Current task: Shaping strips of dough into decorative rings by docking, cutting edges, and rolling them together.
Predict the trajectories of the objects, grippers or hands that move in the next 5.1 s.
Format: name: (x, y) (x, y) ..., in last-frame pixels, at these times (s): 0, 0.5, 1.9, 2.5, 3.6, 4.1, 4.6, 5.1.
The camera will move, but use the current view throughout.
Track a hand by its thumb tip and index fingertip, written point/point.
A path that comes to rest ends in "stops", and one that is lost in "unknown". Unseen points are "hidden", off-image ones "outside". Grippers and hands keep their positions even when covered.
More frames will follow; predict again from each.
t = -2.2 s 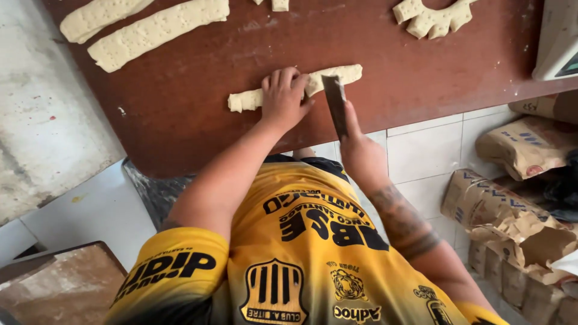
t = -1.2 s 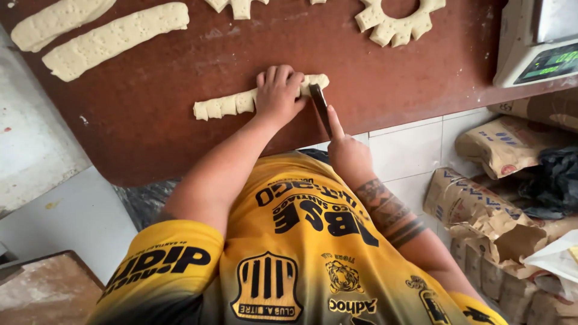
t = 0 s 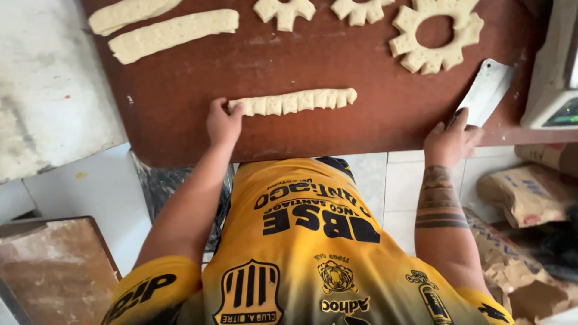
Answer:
docked dough strip: (293, 102) (290, 105) (283, 135) (285, 136) (289, 132) (283, 130) (290, 137) (344, 71)
left hand: (238, 105)/(225, 100) (242, 120)/(234, 111) (280, 115)/(279, 108) (271, 120)/(271, 117) (270, 120)/(274, 117) (260, 123)/(244, 110) (277, 141)/(274, 123) (322, 78)/(319, 45)
right hand: (441, 128)/(465, 110) (332, 116)/(342, 109) (286, 111)/(294, 104) (290, 119)/(292, 107) (285, 107)/(286, 98) (282, 120)/(287, 106) (303, 126)/(306, 114) (415, 78)/(423, 71)

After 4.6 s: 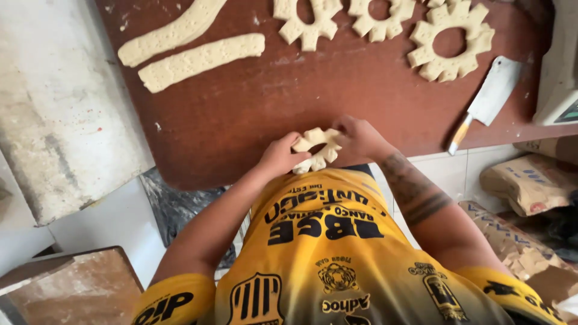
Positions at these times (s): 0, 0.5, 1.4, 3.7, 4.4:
cleaver with yellow handle: (489, 97) (489, 97) (489, 97) (413, 143) (230, 185)
docked dough strip: (316, 150) (366, 84) stops
docked dough strip: (201, 59) (201, 59) (201, 59) (201, 59) (257, 146)
left hand: (311, 156)/(304, 139) (350, 92)/(346, 62) (180, 111)/(169, 108) unknown
right hand: (333, 139)/(333, 128) (439, 86)/(444, 79) (286, 73)/(281, 60) (394, 183)/(403, 167) (231, 219)/(229, 194)

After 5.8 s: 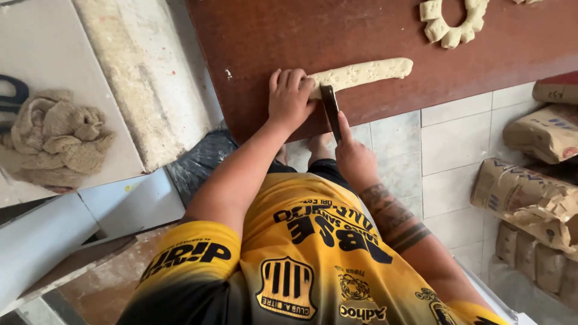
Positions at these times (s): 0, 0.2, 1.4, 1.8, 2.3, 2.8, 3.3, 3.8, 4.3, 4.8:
cleaver with yellow handle: (331, 113) (343, 134) (382, 103) (399, 107) (413, 107) (425, 109) (474, 103) (540, 31) (530, 31) (530, 31)
docked dough strip: (348, 77) (347, 82) (351, 77) (358, 73) (361, 70) (364, 72) (387, 66) (361, 72) (348, 73) (337, 66)
left hand: (312, 102)/(309, 89) (306, 100)/(306, 89) (355, 91)/(356, 75) (365, 85)/(368, 69) (383, 83)/(387, 66) (378, 80)/(387, 63) (353, 83)/(356, 64) (295, 90)/(280, 95) (285, 100)/(274, 92) (330, 51)/(331, 35)
right hand: (341, 149)/(341, 117) (353, 158)/(353, 127) (390, 135)/(399, 102) (409, 137)/(415, 105) (425, 136)/(431, 106) (440, 136)/(443, 105) (480, 128)/(494, 105) (488, 59)/(502, 48) (408, 80)/(419, 74) (349, 62)/(344, 46)

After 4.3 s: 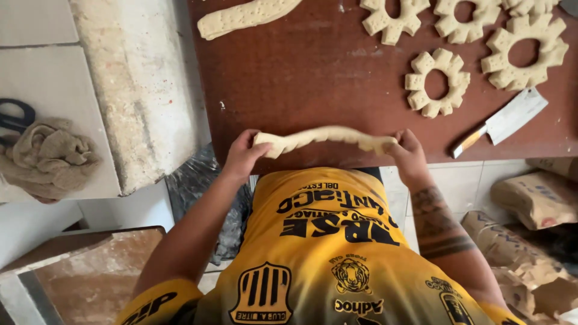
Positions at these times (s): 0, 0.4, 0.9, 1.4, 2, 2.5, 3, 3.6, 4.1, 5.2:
cleaver with yellow handle: (508, 119) (508, 119) (508, 119) (508, 119) (508, 119) (508, 119) (508, 119) (508, 119) (508, 119) (518, 132)
docked dough strip: (325, 135) (320, 127) (320, 132) (321, 126) (324, 125) (324, 125) (325, 131) (330, 41) stops
docked dough strip: (250, 14) (250, 14) (250, 14) (250, 14) (250, 14) (250, 14) (250, 14) outside (280, 18) (309, 126)
left hand: (269, 143)/(262, 133) (318, 105)/(322, 91) (326, 110)/(327, 101) (332, 112)/(332, 110) (332, 111)/(333, 110) (319, 112)/(313, 107) (310, 127)/(299, 116) (230, 16)/outside (243, 68)/(229, 55) (256, 161)/(250, 154)
right hand: (384, 145)/(394, 142) (335, 117)/(334, 101) (333, 112)/(336, 100) (334, 107)/(340, 100) (335, 100)/(343, 99) (337, 102)/(337, 90) (332, 116)/(331, 102) outside (347, 32)/(358, 14) (485, 154)/(490, 147)

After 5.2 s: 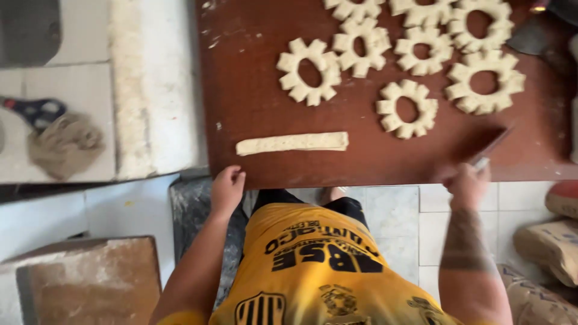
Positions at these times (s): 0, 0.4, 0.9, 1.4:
cleaver with yellow handle: (488, 150) (393, 172) (241, 173) (250, 177)
left hand: (243, 171)/(239, 166) (242, 155)/(235, 143) (238, 153)/(235, 146) (235, 156)/(234, 145)
right hand: (458, 171)/(464, 165) (374, 199)/(368, 194) (252, 200)/(255, 172) (258, 204)/(266, 178)

